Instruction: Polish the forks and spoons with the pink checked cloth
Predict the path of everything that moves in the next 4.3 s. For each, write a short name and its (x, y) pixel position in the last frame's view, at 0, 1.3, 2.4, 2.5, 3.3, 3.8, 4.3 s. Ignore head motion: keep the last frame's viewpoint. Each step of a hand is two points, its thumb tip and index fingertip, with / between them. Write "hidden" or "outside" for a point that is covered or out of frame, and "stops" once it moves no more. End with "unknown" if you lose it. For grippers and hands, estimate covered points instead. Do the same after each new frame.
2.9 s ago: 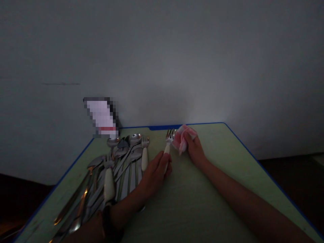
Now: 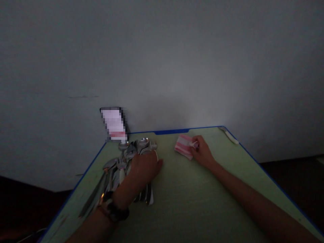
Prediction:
white-handled fork: (155, 152) (179, 149) (180, 151) (181, 150) (182, 160) (182, 154) (182, 153)
left hand: (160, 161)/(154, 160) (179, 159)/(180, 161) (181, 163)/(183, 168) (181, 163)/(183, 168) (184, 166)/(185, 173) (182, 163)/(183, 171) (183, 164)/(183, 171)
right hand: (191, 148)/(192, 144) (194, 142)/(190, 136) (191, 141)/(186, 141) (194, 138)/(187, 140) (184, 150)/(183, 151) (188, 141)/(186, 143) (194, 138)/(188, 139)

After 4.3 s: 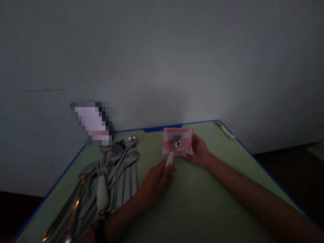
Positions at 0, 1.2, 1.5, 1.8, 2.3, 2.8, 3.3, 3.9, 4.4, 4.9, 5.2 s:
pink checked cloth: (178, 141) (180, 149) (177, 151) (176, 151) (173, 152) (175, 144) (175, 147) (178, 142) (177, 148) (176, 145) (174, 149)
white-handled fork: (172, 153) (174, 153) (174, 153) (171, 151) (164, 146) (163, 146) (171, 151) (168, 149) (171, 151) (169, 151) (172, 159)
left hand: (174, 165)/(174, 172) (174, 167)/(176, 172) (174, 167)/(176, 173) (171, 164)/(172, 166) (164, 158)/(163, 159) (163, 157)/(161, 156) (170, 162)/(174, 168) (170, 161)/(173, 164) (171, 165)/(173, 172) (170, 163)/(174, 168) (174, 168)/(176, 167)
right hand: (186, 134)/(180, 136) (187, 135)/(181, 140) (185, 148)/(178, 145) (186, 147)/(175, 141) (182, 150)/(176, 147) (181, 142)/(175, 138) (182, 138)/(179, 141) (182, 138)/(174, 134) (182, 139)/(175, 142) (183, 141)/(175, 142) (178, 149)/(176, 148)

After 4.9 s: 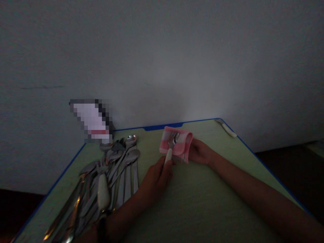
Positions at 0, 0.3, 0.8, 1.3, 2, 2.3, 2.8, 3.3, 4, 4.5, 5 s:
white-handled fork: (170, 150) (173, 159) (173, 157) (172, 153) stops
right hand: (183, 140)/(176, 141) (179, 148)/(177, 147) (177, 144)/(175, 144) (189, 134)/(180, 134) (188, 139)/(181, 140) (188, 140)/(182, 141) (190, 134)/(180, 137) (185, 137)/(177, 142) (189, 134)/(181, 136) (186, 138)/(181, 143) (187, 137)/(182, 142)

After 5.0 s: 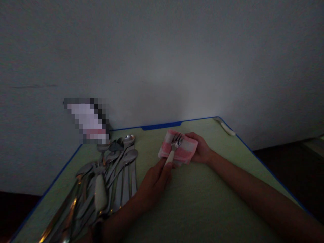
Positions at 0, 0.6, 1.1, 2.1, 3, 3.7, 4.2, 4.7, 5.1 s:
pink checked cloth: (179, 148) (178, 149) (177, 149) (177, 145) (177, 144) (175, 149) (173, 141) (174, 141) (175, 138)
right hand: (185, 136)/(180, 141) (187, 141)/(178, 140) (185, 145)/(177, 143) (185, 139)/(178, 138) (185, 134)/(177, 137) (180, 137)/(174, 142) (180, 146)/(176, 145) (175, 143)/(174, 145) (180, 135)/(176, 140)

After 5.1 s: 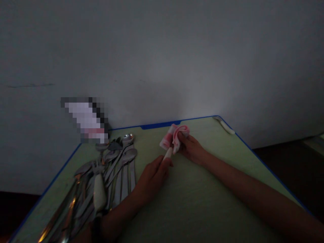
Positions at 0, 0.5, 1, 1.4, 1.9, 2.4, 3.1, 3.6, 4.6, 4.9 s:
pink checked cloth: (174, 137) (176, 140) (178, 140) (176, 143) (175, 143) (175, 143) (177, 141) (176, 143) (184, 139) (181, 142)
white-handled fork: (170, 151) (168, 149) (170, 148) (170, 148) (170, 149) (170, 149) (166, 144) (172, 153) stops
left hand: (169, 160)/(172, 168) (169, 160)/(173, 166) (169, 160)/(171, 168) (169, 160)/(171, 168) (169, 159)/(171, 168) (169, 161)/(172, 168) (162, 155)/(168, 156) (170, 163)/(168, 159) (169, 159)/(173, 167) (169, 159)/(172, 167)
right hand: (179, 134)/(175, 139) (188, 127)/(176, 134) (190, 125)/(174, 131) (184, 133)/(176, 137) (183, 135)/(175, 138) (183, 136)/(175, 138) (184, 133)/(179, 134) (183, 130)/(175, 135) (189, 130)/(181, 130) (186, 134)/(179, 135)

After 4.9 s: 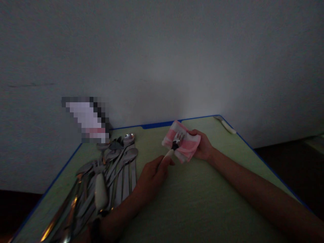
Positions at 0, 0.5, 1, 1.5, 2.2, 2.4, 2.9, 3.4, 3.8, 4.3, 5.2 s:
pink checked cloth: (182, 141) (183, 135) (181, 138) (176, 141) (174, 142) (172, 144) (173, 142) (174, 136) (175, 135) (175, 137) (170, 144)
white-handled fork: (172, 151) (170, 148) (166, 145) (169, 147) (170, 150) (170, 158) (171, 156) (170, 151) (167, 147) (167, 145) (171, 158)
left hand: (170, 158)/(173, 166) (167, 157)/(171, 164) (160, 152)/(168, 157) (170, 160)/(169, 171) (173, 163)/(171, 174) (175, 167)/(175, 172) (175, 164)/(176, 168) (171, 159)/(172, 168) (167, 156)/(171, 165) (165, 156)/(169, 158) (170, 159)/(167, 162)
right hand: (187, 134)/(180, 134) (191, 128)/(183, 127) (189, 129)/(182, 130) (183, 134)/(177, 135) (183, 147)/(176, 143) (177, 148)/(173, 141) (175, 142)/(174, 141) (180, 134)/(177, 138) (185, 131)/(183, 131) (185, 131)/(178, 133) (176, 142)/(173, 140)

